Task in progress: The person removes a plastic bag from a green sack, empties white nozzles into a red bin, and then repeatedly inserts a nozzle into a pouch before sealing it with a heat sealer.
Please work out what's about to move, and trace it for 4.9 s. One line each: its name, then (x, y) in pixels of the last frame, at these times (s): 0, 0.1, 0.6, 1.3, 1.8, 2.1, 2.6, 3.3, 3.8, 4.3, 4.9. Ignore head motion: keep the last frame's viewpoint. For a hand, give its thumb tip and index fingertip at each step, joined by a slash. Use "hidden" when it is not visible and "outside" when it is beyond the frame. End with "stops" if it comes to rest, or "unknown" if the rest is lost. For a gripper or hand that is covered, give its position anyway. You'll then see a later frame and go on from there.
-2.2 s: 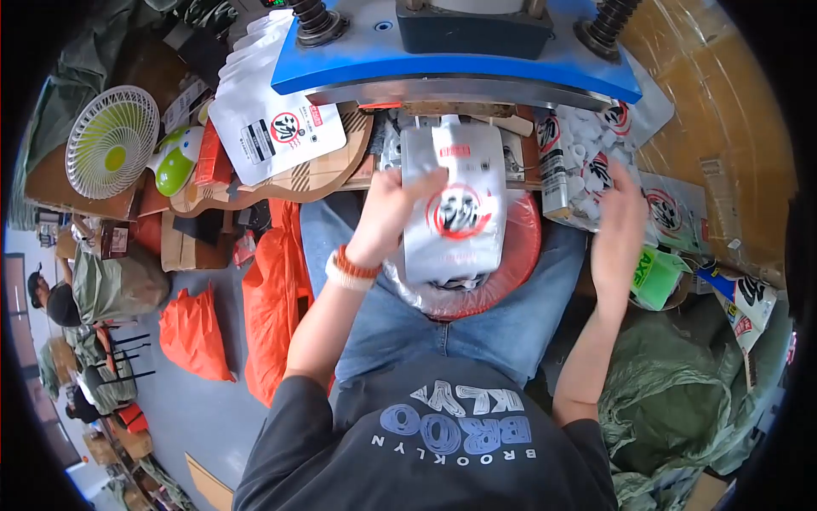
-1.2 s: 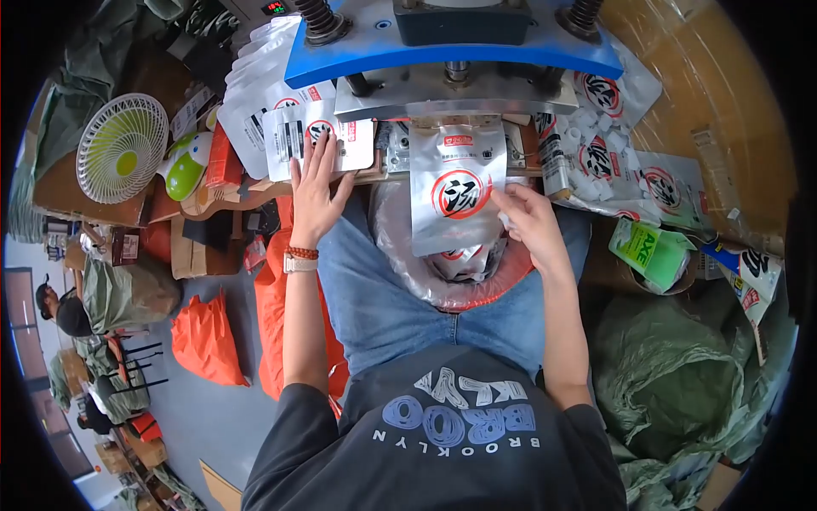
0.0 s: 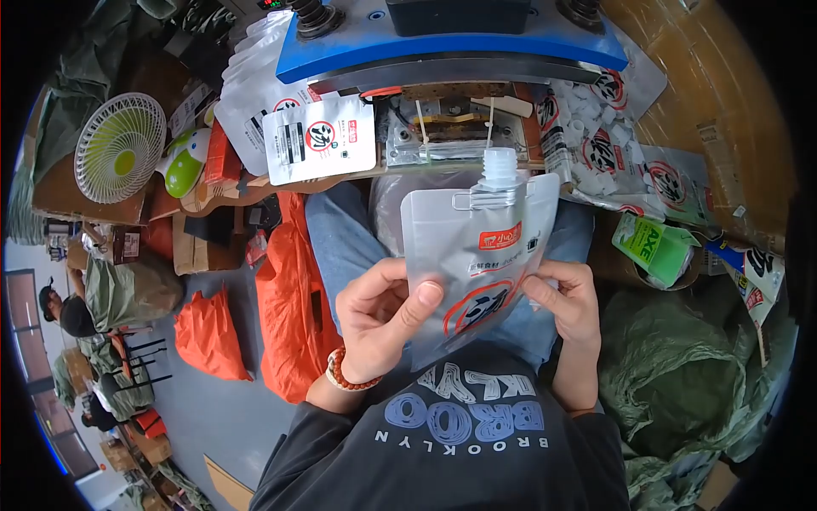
silver printed pouch: (475, 266) (478, 273) (483, 302) (494, 319) (525, 324) (520, 331) (513, 333) (514, 324) (347, 225) (165, 69) hidden
white plastic nozzle: (499, 169) (503, 174) (502, 202) (508, 225) (552, 233) (550, 239) (541, 236) (527, 229) hidden hidden hidden
white plastic nozzle: (536, 300) hidden hidden hidden hidden hidden hidden hidden (543, 246) hidden hidden
left hand: (429, 295)/(431, 268) (430, 301)/(432, 273) (433, 276)/(453, 257) (440, 293)/(461, 277) (485, 276)/(507, 259) (485, 296)/(505, 275) (491, 308)/(507, 288) (477, 289)/(495, 270) (317, 242)/(330, 248) (181, 89)/(155, 82) (310, 121)/(276, 76)
right hand: (527, 286)/(520, 283) (530, 287)/(520, 278) (573, 241)/(565, 268) (580, 269)/(568, 276) (610, 287)/(599, 298) (607, 281)/(595, 298) (586, 260)/(570, 270) (583, 261)/(571, 266) (524, 228)/(513, 221) (463, 242)/(458, 241) (714, 111)/(707, 87)

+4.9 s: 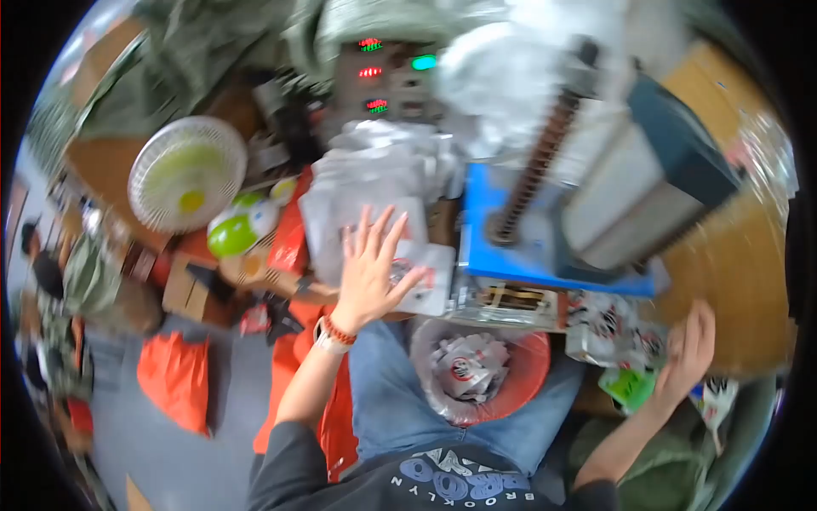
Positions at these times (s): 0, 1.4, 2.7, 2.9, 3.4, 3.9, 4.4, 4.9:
silver printed pouch: (408, 276) (405, 302) (531, 346) (538, 344) (538, 344) hidden hidden hidden
silver printed pouch: (368, 233) (368, 233) (368, 233) (367, 250) (493, 365) (516, 347) stops
silver printed pouch: hidden hidden hidden hidden (415, 261) (415, 261) (422, 285) (546, 422)
white plastic nozzle: hidden hidden hidden (597, 351) (527, 393) (527, 288) hidden hidden
white plastic nozzle: hidden hidden hidden hidden hidden hidden (597, 356) (550, 443)
left hand: (422, 272)/(406, 219) (408, 325)/(416, 311) (494, 314)/(486, 312) (425, 299)/(403, 260) (470, 390)/(491, 379) (516, 327)/(515, 327) (417, 308)/(409, 275) (492, 420)/(508, 408)
right hand: (693, 318)/(695, 300) (520, 396)/(512, 392) (596, 348)/(596, 337) (601, 351)/(602, 335) (533, 419)/(546, 407) (609, 362)/(630, 334) (593, 361)/(597, 346) (554, 456)/(562, 449)

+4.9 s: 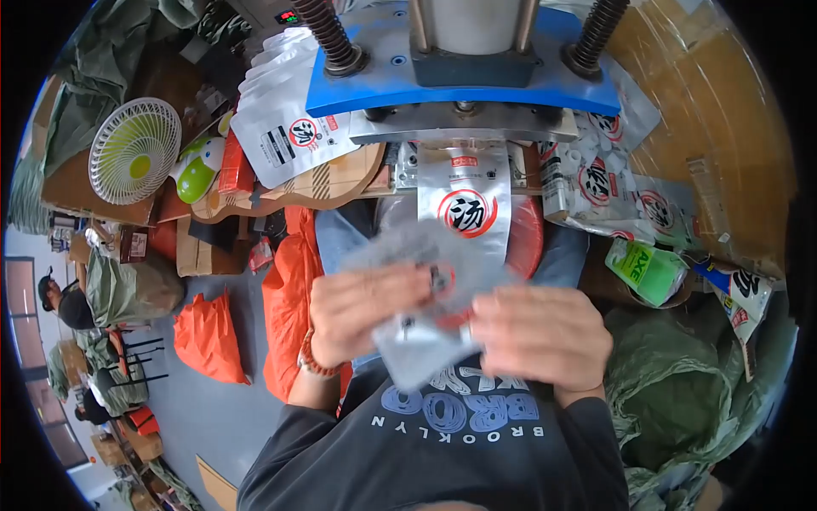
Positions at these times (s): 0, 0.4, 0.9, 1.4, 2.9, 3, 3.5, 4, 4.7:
silver printed pouch: (428, 294) (454, 250) (461, 205) (464, 205) hidden hidden hidden hidden hidden
silver printed pouch: (296, 137) (296, 137) (296, 137) (328, 169) (461, 208) (461, 208) (461, 208) hidden hidden
silver printed pouch: hidden hidden hidden (281, 128) (329, 191) (338, 195) (451, 266) (464, 206) (465, 202)
silver printed pouch: hidden hidden hidden hidden (292, 137) (292, 137) (292, 137) (292, 137) (394, 231)
white plastic nozzle: (470, 333) (467, 215) (460, 138) hidden hidden hidden hidden hidden hidden
white plastic nozzle: hidden hidden hidden (584, 205) hidden hidden (467, 179) hidden hidden
white plastic nozzle: hidden hidden hidden hidden (619, 182) (602, 211) (480, 261) hidden hidden
left hand: (411, 299)/(421, 281) (430, 281)/(447, 260) (451, 191)/(457, 191) (349, 203)/(334, 171) (340, 213)/(336, 191) (335, 220)/(341, 200) (442, 271)/(444, 256) (437, 179)/(440, 178) (367, 270)/(390, 249)
right hand: (481, 355)/(487, 344) (503, 331)/(523, 304) (599, 201)/(617, 175) (581, 221)/(584, 197) (606, 194)/(618, 179) (589, 220)/(599, 198) (483, 293)/(485, 237) (561, 195)/(565, 184) (489, 295)/(486, 277)

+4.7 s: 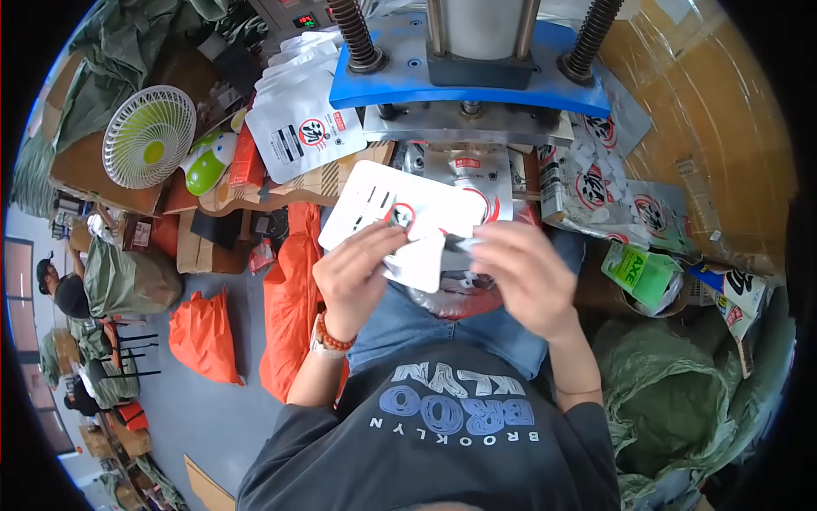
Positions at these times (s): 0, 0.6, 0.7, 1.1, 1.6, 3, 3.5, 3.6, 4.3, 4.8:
silver printed pouch: (402, 220) (464, 202) (465, 202) (464, 201) (464, 201) hidden hidden hidden hidden hidden
silver printed pouch: (306, 134) (306, 134) (306, 134) (327, 160) (422, 278) (469, 185) hidden hidden hidden hidden
silver printed pouch: hidden hidden hidden hidden (303, 126) (428, 241) (463, 200) (466, 202) (476, 246) (476, 246)
silver printed pouch: hidden hidden hidden hidden hidden (306, 133) (306, 133) (306, 133) (387, 221) (366, 228)
left hand: (374, 257)/(397, 236) (452, 181)/(458, 192) (455, 180)/(457, 188) (357, 195)/(345, 162) (414, 299)/(422, 280) (404, 276)/(423, 259) (454, 181)/(459, 182) (451, 178)/(457, 176) (377, 249)/(380, 227) (362, 249)/(358, 238)
right hand: (490, 276)/(488, 257) (591, 188)/(609, 164) (587, 204)/(597, 192) (581, 216)/(581, 199) (472, 339)/(474, 314) (469, 318)/(496, 284) (584, 169)/(594, 142) (573, 170)/(577, 150) (515, 272)/(509, 263) (421, 310)/(399, 318)

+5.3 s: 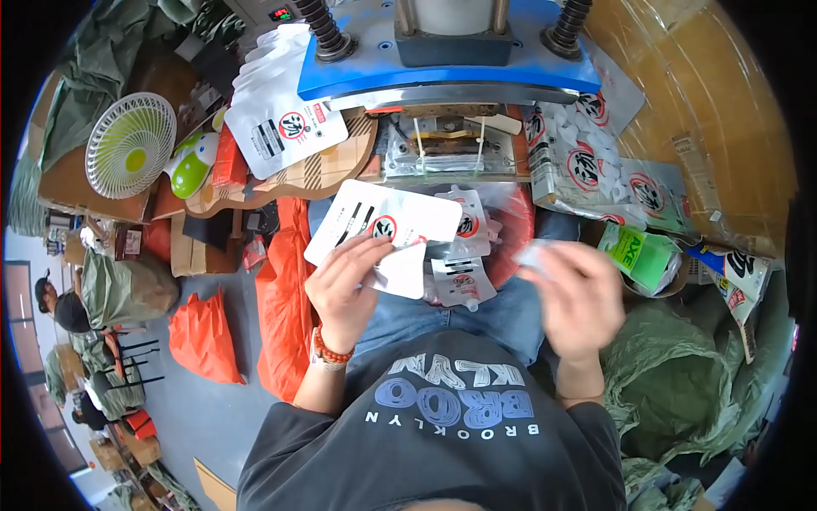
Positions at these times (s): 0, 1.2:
silver printed pouch: (383, 233) (446, 186)
silver printed pouch: (286, 129) (317, 169)
left hand: (367, 268)/(383, 245) (330, 198)/(326, 180)
right hand: (521, 267)/(522, 246) (586, 217)/(601, 197)

